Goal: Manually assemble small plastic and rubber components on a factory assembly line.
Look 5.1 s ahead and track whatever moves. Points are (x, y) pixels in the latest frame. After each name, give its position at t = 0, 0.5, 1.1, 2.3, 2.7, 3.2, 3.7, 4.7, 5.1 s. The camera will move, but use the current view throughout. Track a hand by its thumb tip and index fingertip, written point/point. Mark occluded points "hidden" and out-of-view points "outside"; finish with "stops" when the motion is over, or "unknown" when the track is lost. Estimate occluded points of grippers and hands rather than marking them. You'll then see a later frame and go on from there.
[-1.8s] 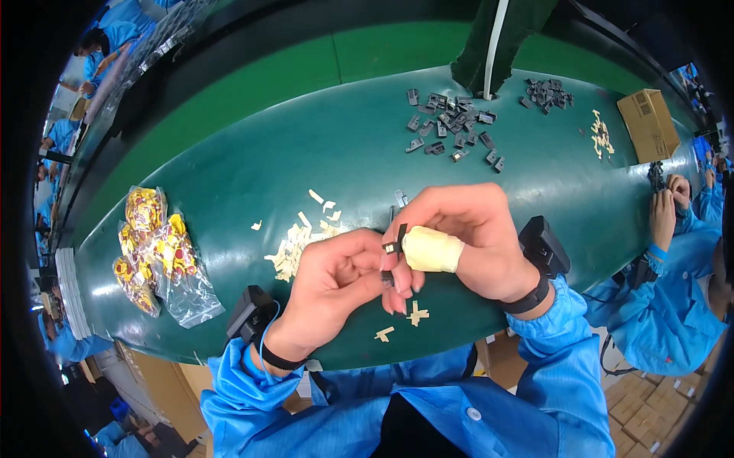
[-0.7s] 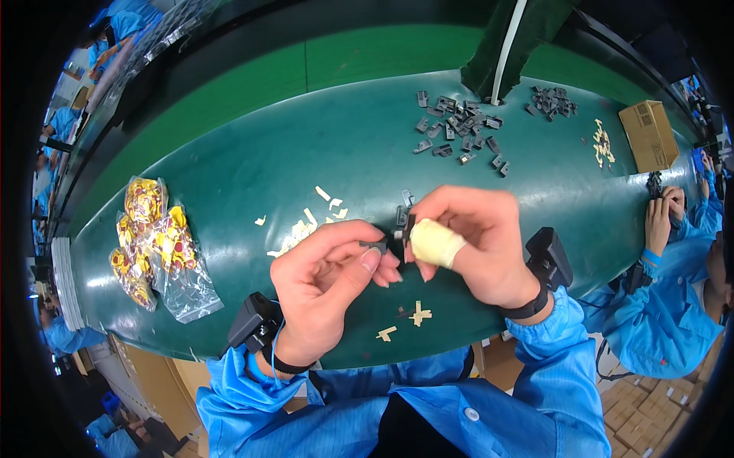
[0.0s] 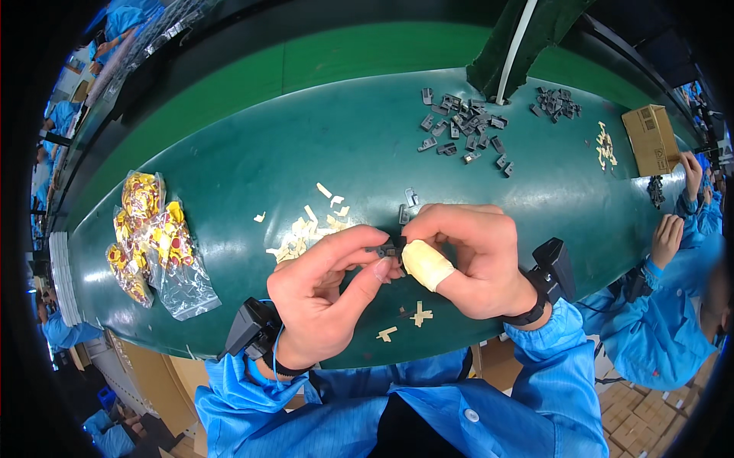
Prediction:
black adhesive flex strip with cream backing: (401, 243) (399, 244) (397, 245) (395, 255) (397, 254) (380, 238) (386, 233) (377, 237) (376, 243)
left hand: (382, 269)/(381, 233) (381, 267)/(382, 234) (381, 267)/(381, 234) (372, 270)/(379, 246) (374, 270)/(381, 245) (373, 256)/(371, 243) (367, 271)/(382, 255) (366, 251)/(370, 243) (369, 250)/(374, 248)
right hand: (415, 256)/(408, 247) (412, 256)/(408, 247) (411, 257)/(408, 246) (403, 269)/(401, 258) (404, 269)/(402, 262) (401, 268)/(388, 247) (396, 268)/(392, 242) (416, 263)/(385, 236) (405, 261)/(383, 233)

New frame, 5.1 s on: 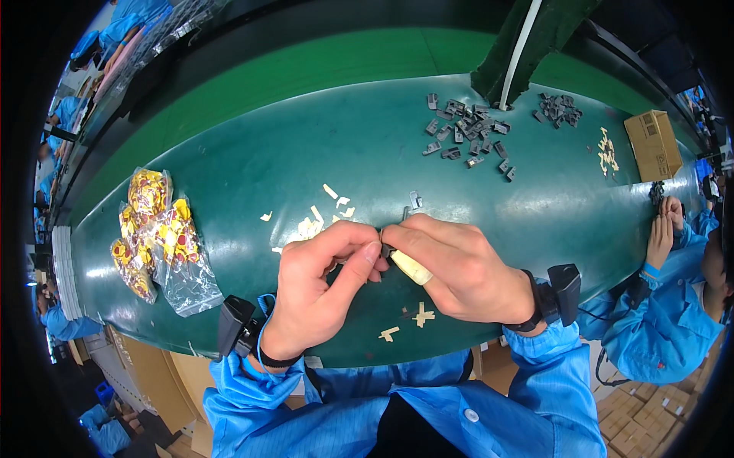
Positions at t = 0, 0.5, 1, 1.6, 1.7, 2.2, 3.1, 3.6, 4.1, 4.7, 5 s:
black plastic housing: (388, 250) (388, 250) (402, 230) (397, 271) (396, 268) (397, 273) (399, 281) (398, 269) (396, 257) (397, 242) (401, 237)
black adhesive flex strip with cream backing: (381, 243) (381, 245) (395, 221) (380, 269) (382, 266) hidden hidden hidden hidden hidden hidden
left hand: (374, 250)/(379, 248) (372, 248)/(380, 247) (306, 240)/(309, 233) (365, 278)/(382, 274) (365, 279)/(383, 277) (371, 283)/(386, 279) (371, 292)/(376, 283) (370, 289)/(387, 267) (377, 262)/(390, 240) (385, 250)/(388, 235) (342, 231)/(367, 223)
right hand: (409, 261)/(389, 233) (406, 262)/(387, 235) (421, 240)/(400, 219) (407, 270)/(400, 258) (406, 268)/(401, 258) (394, 263)/(393, 253) (403, 290)/(404, 272) (398, 284)/(392, 256) (412, 249)/(401, 244) (413, 247)/(399, 242) (418, 239)/(401, 231)

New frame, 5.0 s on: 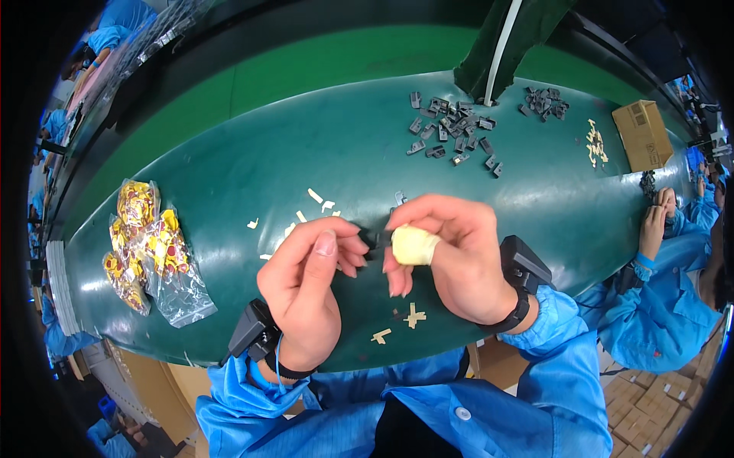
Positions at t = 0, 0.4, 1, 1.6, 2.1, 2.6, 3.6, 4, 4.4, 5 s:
black plastic housing: (388, 238) (479, 143) stops
left hand: (326, 236)/(352, 226) (333, 268)/(347, 267) (394, 320)/(407, 295) (393, 308)/(396, 296) (391, 302)/(391, 286) (386, 296)/(384, 283) (365, 319)/(376, 304) (361, 319)/(371, 303) (356, 308)/(357, 299) (356, 338)/(360, 322)
right hand: (403, 240)/(385, 232) (490, 148)/(473, 127) (455, 160)/(441, 150) (428, 157)/(416, 155) (416, 150)/(406, 151) (410, 153)/(403, 154) (404, 194)/(396, 193) (418, 200)/(408, 195) (436, 190)/(424, 182) (434, 194)/(419, 188)

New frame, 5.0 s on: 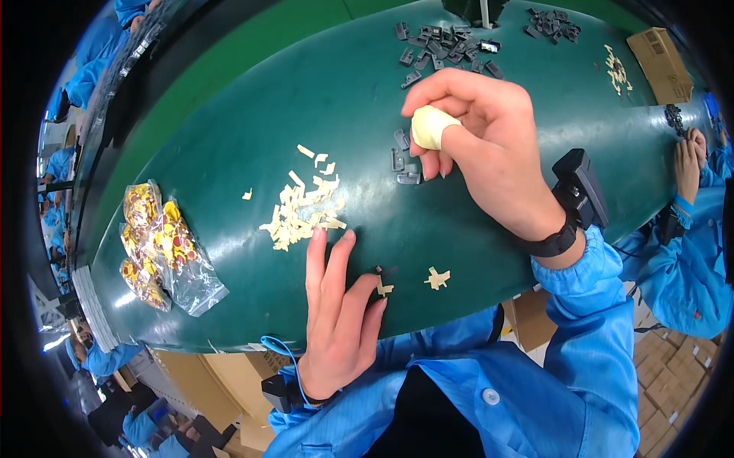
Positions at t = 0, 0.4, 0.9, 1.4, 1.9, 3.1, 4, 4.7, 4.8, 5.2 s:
black adhesive flex strip with cream backing: (383, 287) (382, 285) (382, 286) (374, 292) (376, 290) (360, 175) (374, 195) stops
left hand: (373, 304)/(373, 286) (373, 297)/(375, 275) (370, 296)/(371, 281) (363, 305)/(359, 304) (359, 303)/(365, 290) (353, 188)/(354, 183) (363, 205)/(377, 201) (361, 199)/(364, 182) stops
right hand: (434, 127)/(414, 122) (432, 123)/(414, 122) (424, 124)/(404, 119) (426, 128)/(408, 127) (427, 126)/(412, 128) (391, 195)/(375, 185) (398, 205)/(381, 197) (390, 198)/(381, 189) stops

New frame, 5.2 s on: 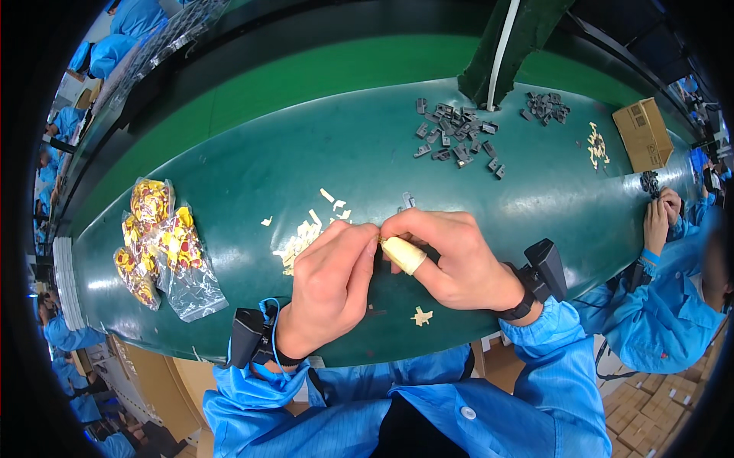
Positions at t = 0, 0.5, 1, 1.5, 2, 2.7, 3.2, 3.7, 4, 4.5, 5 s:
black plastic housing: (401, 215) (401, 215) (401, 215) (401, 215) (401, 215) (400, 235) (399, 254) (380, 244) (378, 229) (392, 240) (388, 239)
black adhesive flex strip with cream backing: (381, 239) (400, 211) (379, 249) (376, 257) hidden hidden (419, 234) (416, 202) (425, 187) (410, 213) (406, 231)
left hand: (368, 242)/(377, 233) (297, 228)/(299, 223) (360, 253)/(371, 266) (366, 261)/(376, 272) (359, 252)/(363, 244) (385, 236)/(400, 223) (394, 256)/(397, 248) (380, 233)/(383, 215) (372, 231)/(373, 214) (385, 244)/(384, 229) (395, 265)/(399, 241)
right hand: (396, 246)/(386, 235) (416, 230)/(410, 216) (411, 254)/(391, 242) (396, 258)/(387, 246) (420, 225)/(411, 214) (457, 175)/(451, 167) (431, 237)/(419, 231) (434, 210)/(420, 203) (443, 195)/(430, 189) (429, 219)/(416, 208) (422, 238)/(412, 232)

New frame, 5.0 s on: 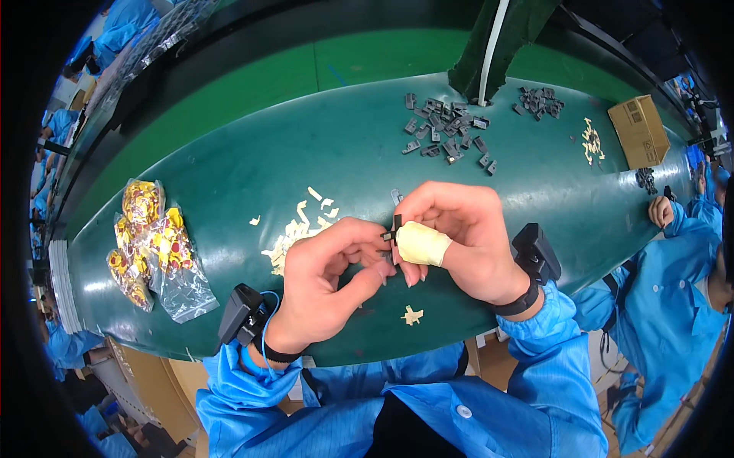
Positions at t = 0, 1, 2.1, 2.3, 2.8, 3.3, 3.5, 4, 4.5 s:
black plastic housing: (375, 238) (368, 235) (368, 238) (367, 238) (361, 249) (369, 239) (375, 247) (378, 229) (377, 246)
black adhesive flex strip with cream backing: (393, 230) (386, 228) (384, 229) (382, 230) (378, 239) (366, 225) (368, 222) (364, 220) (363, 245)
left hand: (383, 265)/(387, 240) (370, 247)/(373, 217) (369, 248)/(372, 222) (368, 250)/(372, 224) (352, 252)/(360, 237) (364, 247)/(367, 230) (364, 257)/(369, 237) (336, 245)/(346, 234) (349, 246)/(361, 244)
right hand: (409, 237)/(399, 231) (400, 242)/(393, 237) (397, 245)/(390, 238) (397, 245)/(390, 240) (395, 248)/(391, 243) (394, 252)/(381, 233) (391, 256)/(380, 228) (396, 242)/(383, 225) (393, 255)/(377, 239)

